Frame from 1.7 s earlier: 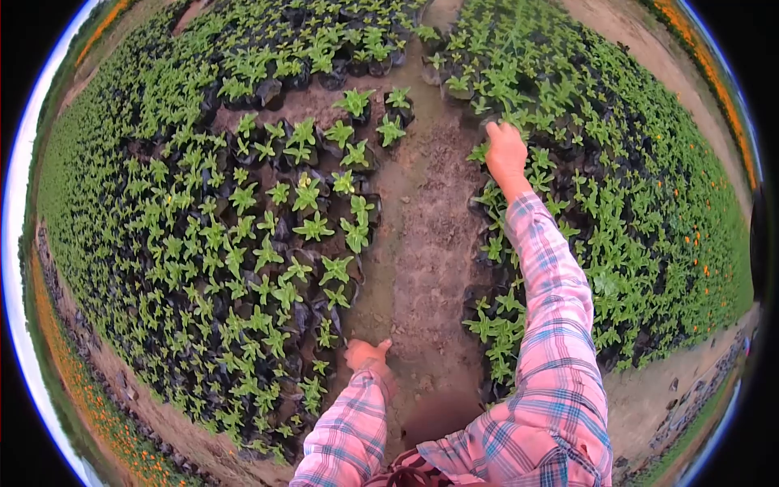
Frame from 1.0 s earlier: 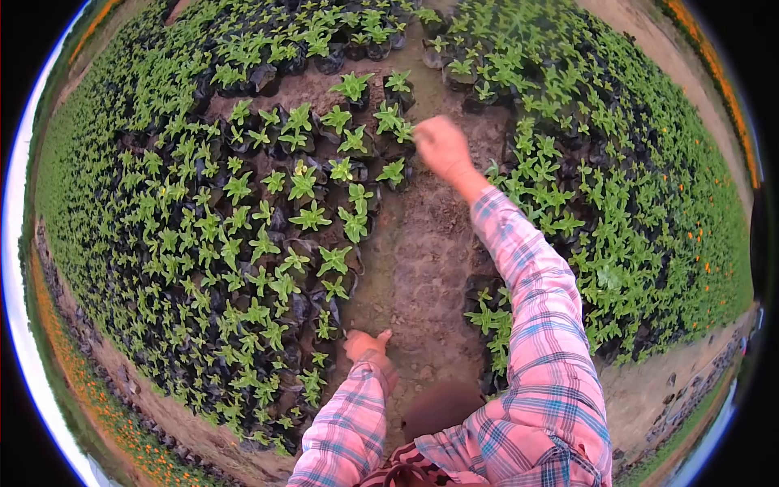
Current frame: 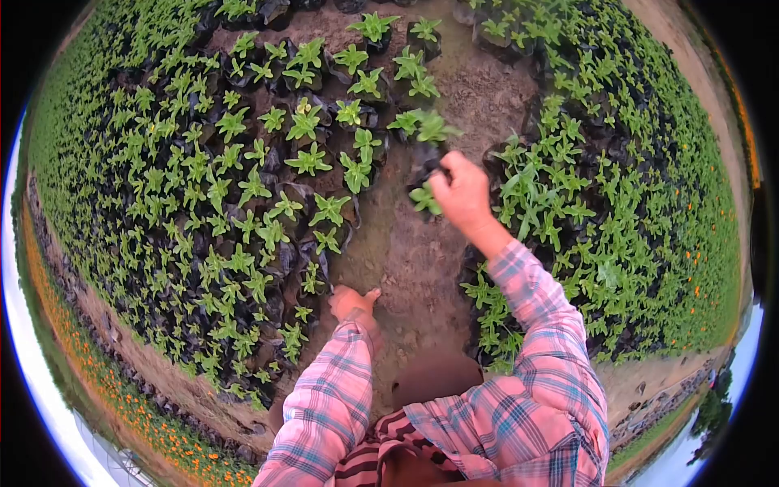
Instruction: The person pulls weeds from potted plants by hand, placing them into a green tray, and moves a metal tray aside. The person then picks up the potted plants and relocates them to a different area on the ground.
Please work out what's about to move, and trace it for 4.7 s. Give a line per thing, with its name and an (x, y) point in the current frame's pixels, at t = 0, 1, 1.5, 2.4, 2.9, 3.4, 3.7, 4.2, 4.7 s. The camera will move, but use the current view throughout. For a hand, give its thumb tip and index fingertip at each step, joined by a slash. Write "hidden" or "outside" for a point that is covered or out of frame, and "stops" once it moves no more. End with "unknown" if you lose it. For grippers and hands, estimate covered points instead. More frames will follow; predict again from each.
leafy seedling in black bag: (432, 138) (398, 155) stops
small seedling in black bag: (426, 195) (390, 203) stops
seedling in muddy grey bag: hidden (481, 70) (388, 275) (358, 258) stops
broad-leaved seedling in black bag: hidden hidden hidden (505, 188) (401, 283) (331, 345) (328, 350) (326, 339) (338, 342)
bunch of long-leaved weeds: (526, 183) (526, 183) (526, 183) (525, 188) (413, 297) (322, 350) (322, 358) (314, 358) (342, 372)
left hand: (377, 292)/(340, 291) (379, 292)/(339, 289) (377, 290)/(338, 290) (327, 370)/(314, 374) (332, 370)/(313, 377) (330, 371)/(314, 376) (333, 352)/(323, 348) (349, 320)/(339, 308) (324, 304)/(336, 302)
right hand: (439, 169)/(443, 168) (488, 89)/(491, 93) (415, 282)/(412, 279) (493, 190)/(501, 190) (422, 292)/(422, 286) (361, 323)/(353, 320) (346, 319)/(341, 317) (332, 318)/(326, 317) (342, 330)/(338, 327)

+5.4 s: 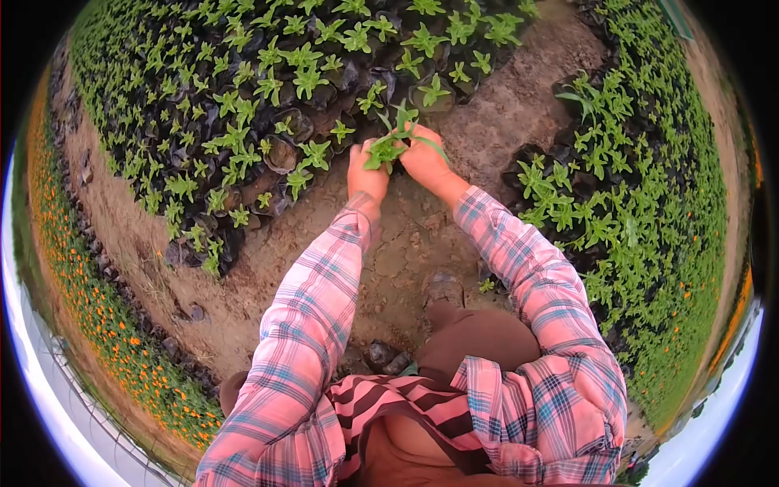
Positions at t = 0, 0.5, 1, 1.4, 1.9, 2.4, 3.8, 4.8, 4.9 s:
bunch of long-leaved weeds: (402, 136) (403, 166) (561, 94) (584, 88) (535, 105) (426, 195) (359, 270) (394, 285) (405, 303)
small seedling in crumpled black bag: hidden hidden hidden hidden hidden hidden (499, 280) (497, 267) (458, 280)
left hand: (387, 157)/(381, 140) (385, 152)/(382, 149) (381, 156)/(369, 144) (383, 162)/(368, 151) (421, 197)/(411, 186) (400, 202)/(398, 183) (366, 256)/(371, 248) (430, 282)/(434, 248) (433, 297)/(443, 260)
right hand: (394, 141)/(394, 135) (408, 155)/(403, 149) (545, 98)/(547, 96) (573, 91)/(584, 98) (535, 115)/(539, 110) (431, 192)/(423, 186) (421, 290)/(418, 275) (509, 293)/(515, 294) (480, 304)/(484, 306)

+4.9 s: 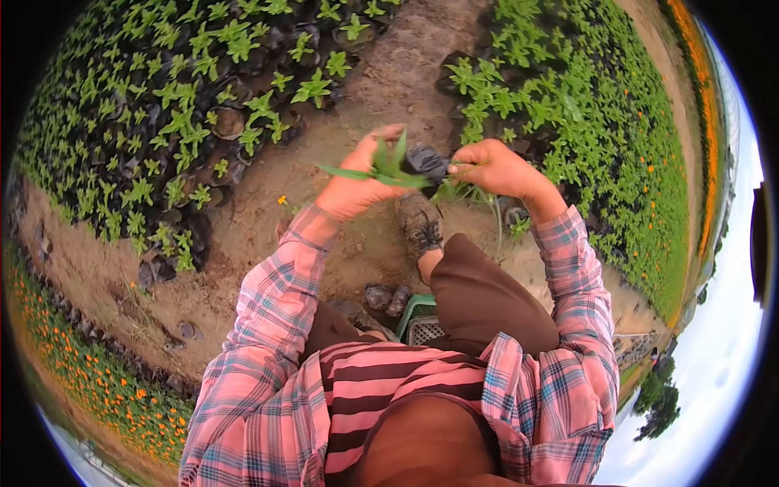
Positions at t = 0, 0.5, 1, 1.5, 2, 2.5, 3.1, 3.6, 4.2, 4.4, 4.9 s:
bunch of long-leaved weeds: (383, 169) (388, 187) (387, 195) (312, 168) (289, 164) (337, 170) (343, 169) (205, 174) (240, 430) (291, 424) hidden
small seedling in crumpled black bag: (426, 166) (399, 202) (384, 213) (332, 181) (334, 168) stops
seedling in black bag: hidden hidden (485, 180) (485, 180) (485, 180) (485, 180) (485, 180) (484, 169) (244, 195) (237, 225) (231, 262)
left hand: (408, 175)/(405, 139) (394, 186)/(395, 167) (383, 199)/(394, 188) (330, 174)/(317, 160) (313, 163)/(294, 154) (371, 166)/(363, 158) (358, 161)/(365, 164) (213, 161)/(220, 159) (242, 420)/(238, 422) (302, 421)/(294, 427) (239, 347)/(237, 350)
right hand: (455, 173)/(460, 178) (407, 187)/(421, 194) (403, 209)/(401, 209) (496, 175)/(497, 174) (513, 186)/(512, 190) (508, 177)/(505, 180) (474, 209)/(478, 191) (485, 186)/(488, 183) (271, 195)/(267, 189) (256, 222)/(252, 216) (250, 261)/(245, 257)

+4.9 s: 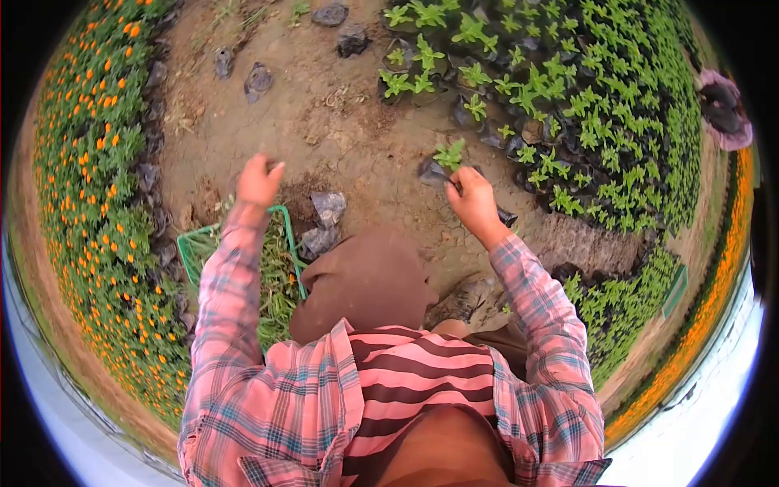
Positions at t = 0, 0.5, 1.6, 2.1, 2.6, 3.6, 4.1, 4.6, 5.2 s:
seedling in black bag: (442, 163) (392, 128) stops
seedling in black bag: hidden hidden hidden (542, 302) (480, 162) stops
leafy seedling in black bag: hidden hidden hidden hidden hidden (545, 270) (397, 165) stops
black soil bag without a plant: hidden hidden hidden hidden hidden (523, 258) (409, 173) (370, 111) (276, 38)
left hand: (283, 167)/(270, 162) (357, 160)/(331, 135) stops
right hand: (450, 185)/(456, 181) (420, 166)/(426, 158) (497, 229)/(505, 226) (524, 289)/(524, 294) (496, 185)/(499, 181) (524, 266)/(523, 270) (408, 188)/(413, 177) (408, 118)/(414, 97) (521, 254)/(526, 250)

